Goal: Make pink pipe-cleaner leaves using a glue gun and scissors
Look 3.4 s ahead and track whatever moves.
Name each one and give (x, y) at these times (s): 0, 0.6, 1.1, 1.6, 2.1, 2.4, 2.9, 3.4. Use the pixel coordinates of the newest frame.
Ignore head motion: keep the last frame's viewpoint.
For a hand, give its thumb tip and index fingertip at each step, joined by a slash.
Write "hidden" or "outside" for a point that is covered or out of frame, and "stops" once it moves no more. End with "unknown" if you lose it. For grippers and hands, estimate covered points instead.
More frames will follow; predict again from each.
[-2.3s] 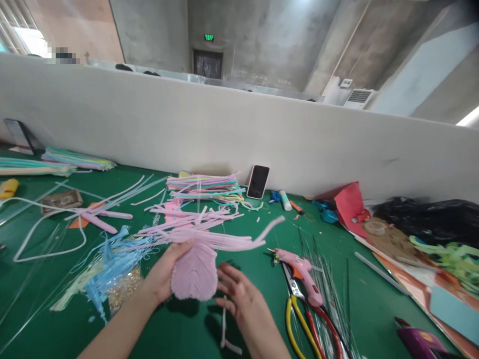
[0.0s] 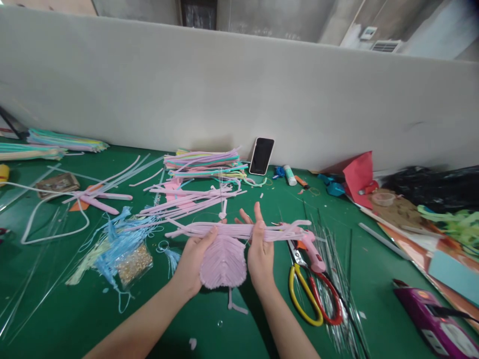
pink pipe-cleaner leaf with long strands: (223, 255) (222, 255) (224, 255) (200, 237) (186, 224) (193, 228) (201, 237) (199, 235)
scissors with yellow and red handles: (304, 272) (304, 272) (304, 272) (304, 272) (304, 272) (303, 276) (309, 270) (291, 286)
left hand: (219, 227)/(224, 221) (218, 226)/(223, 220) (218, 225)/(223, 220) (195, 214)/(201, 206) (172, 204)/(183, 198) (183, 209)/(192, 200) (197, 217)/(204, 212) (194, 214)/(198, 209)
right hand: (261, 221)/(258, 204) (269, 217)/(268, 203) (278, 218)/(271, 204) (327, 227)/(315, 215) (225, 270)/(220, 260) (277, 288)/(276, 291) (300, 280)/(306, 277) (312, 274)/(281, 292)

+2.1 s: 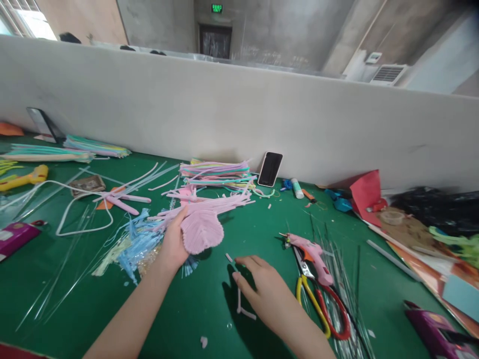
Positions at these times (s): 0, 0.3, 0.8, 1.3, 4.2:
pink pipe-cleaner leaf with long strands: (201, 226) (207, 231) (214, 240) (213, 237) (247, 288)
scissors with yellow and red handles: (311, 286) (310, 287) (318, 281) (301, 293) (338, 317)
left hand: (190, 207)/(199, 202) (200, 212)/(207, 205) (212, 220)/(217, 216) (210, 217)/(213, 214) (254, 250)/(246, 252)
right hand: (237, 271)/(231, 262) (285, 294)/(284, 297) (307, 288)/(313, 286) (319, 279)/(290, 296) (314, 283)/(316, 291)

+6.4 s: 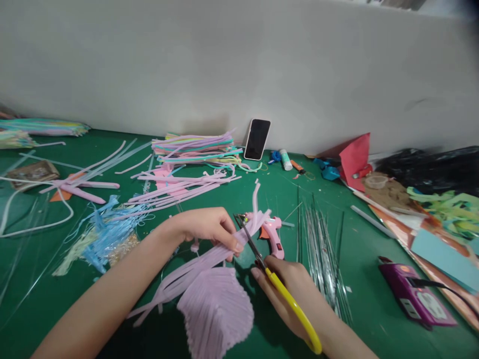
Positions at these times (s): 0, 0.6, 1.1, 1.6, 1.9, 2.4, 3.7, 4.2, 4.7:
pink pipe-cleaner leaf with long strands: (213, 301) (212, 289) (246, 220) (207, 187) (225, 212) (215, 246) (217, 269) (220, 274) (216, 275)
scissors with yellow and red handles: (272, 276) (272, 265) (302, 243) (275, 262) (316, 249) (327, 250) (325, 313) (303, 308) (293, 295)
left hand: (244, 251)/(235, 259) (240, 244)/(231, 250) (227, 184)/(227, 189) (164, 190)/(165, 181) (188, 234)/(180, 217) (204, 275)/(209, 231) (248, 275)/(246, 268) (263, 261)/(237, 263) (264, 264)/(244, 268)
right hand: (253, 270)/(269, 286) (253, 268)/(270, 281) (260, 248)/(284, 252) (239, 259)/(254, 263) (268, 231)/(284, 244) (270, 238)/(290, 251) (294, 281)/(297, 303) (293, 287)/(289, 319) (274, 296)/(288, 315)

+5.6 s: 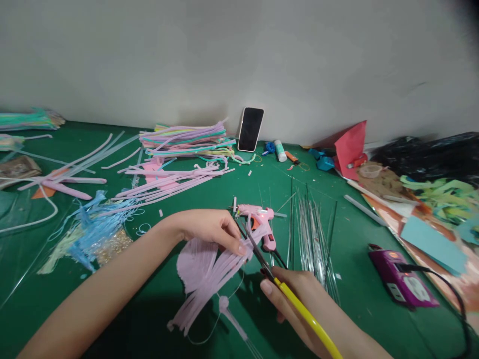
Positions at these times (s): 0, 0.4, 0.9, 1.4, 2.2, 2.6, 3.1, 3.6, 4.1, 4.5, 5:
pink pipe-cleaner leaf with long strands: (202, 267) (202, 267) (201, 269) (200, 271) (193, 264) (206, 261) (215, 211) (220, 212) (230, 191) (227, 203) (231, 213)
scissors with yellow and red handles: (278, 284) (281, 283) (279, 281) (279, 283) (270, 292) (262, 292) stops
left hand: (250, 256)/(228, 258) (251, 257)/(236, 266) (255, 261)/(231, 263) (252, 261)/(239, 266) (228, 261)/(229, 256) (244, 246)/(248, 246) (202, 211)/(205, 200) (195, 202)/(208, 212) (228, 227)/(231, 216) (219, 223)/(219, 224) (221, 232)/(217, 236)
right hand: (260, 280)/(272, 304) (263, 277)/(279, 303) (262, 278)/(282, 304) (260, 280)/(282, 303) (274, 307)/(278, 300) (229, 261)/(221, 263) (243, 219)/(233, 215) (244, 215)/(242, 214) (246, 205)/(245, 205) (250, 208)/(244, 208) (228, 220)/(226, 216)

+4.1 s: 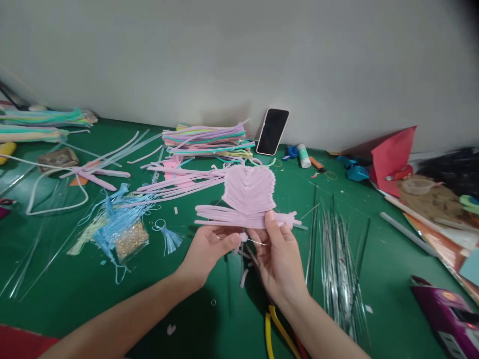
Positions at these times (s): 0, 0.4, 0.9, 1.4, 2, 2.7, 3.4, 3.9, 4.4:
pink pipe-cleaner leaf with long strands: (249, 195) (244, 208) (247, 218) (248, 216) (219, 193) (209, 187) (207, 186) (203, 183) (202, 183)
pink hot glue gun: (283, 227) (283, 227) (283, 227) (283, 227) (278, 228) (273, 230) stops
left hand: (244, 234)/(248, 222) (235, 228)/(234, 229) (236, 238)/(230, 241) (238, 238)/(235, 240) (207, 204)/(208, 210) (195, 201)/(197, 198) (193, 199)/(193, 199) (190, 197)/(189, 196) (189, 197)/(187, 197)
right hand: (265, 213)/(264, 213) (270, 217)/(263, 216) (244, 227)/(242, 221) (249, 222)/(246, 224) (269, 234)/(286, 235) (244, 204)/(255, 212) (244, 213)/(247, 213) (228, 200)/(230, 197) (229, 209)/(229, 204)

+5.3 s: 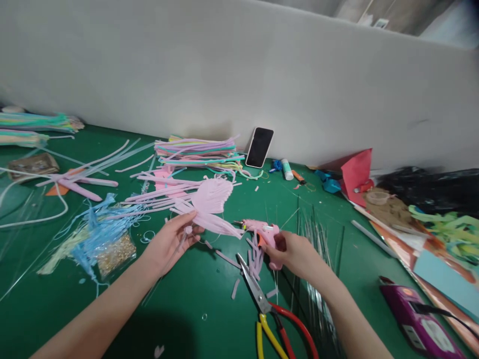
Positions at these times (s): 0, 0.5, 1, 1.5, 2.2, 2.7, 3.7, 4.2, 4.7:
pink pipe-cleaner leaf with long strands: (211, 201) (211, 199) (236, 212) (271, 229) (228, 199) (229, 203) stops
pink hot glue gun: (266, 233) (293, 205) (291, 213) (325, 209) (299, 223) (288, 231) stops
right hand: (266, 244)/(274, 248) (288, 222)/(293, 218) (278, 227)/(280, 234) (310, 213)/(306, 219) (275, 233)/(288, 245) (276, 240)/(282, 249) (277, 241)/(276, 243) (278, 240)/(278, 244) (278, 242)/(280, 247)

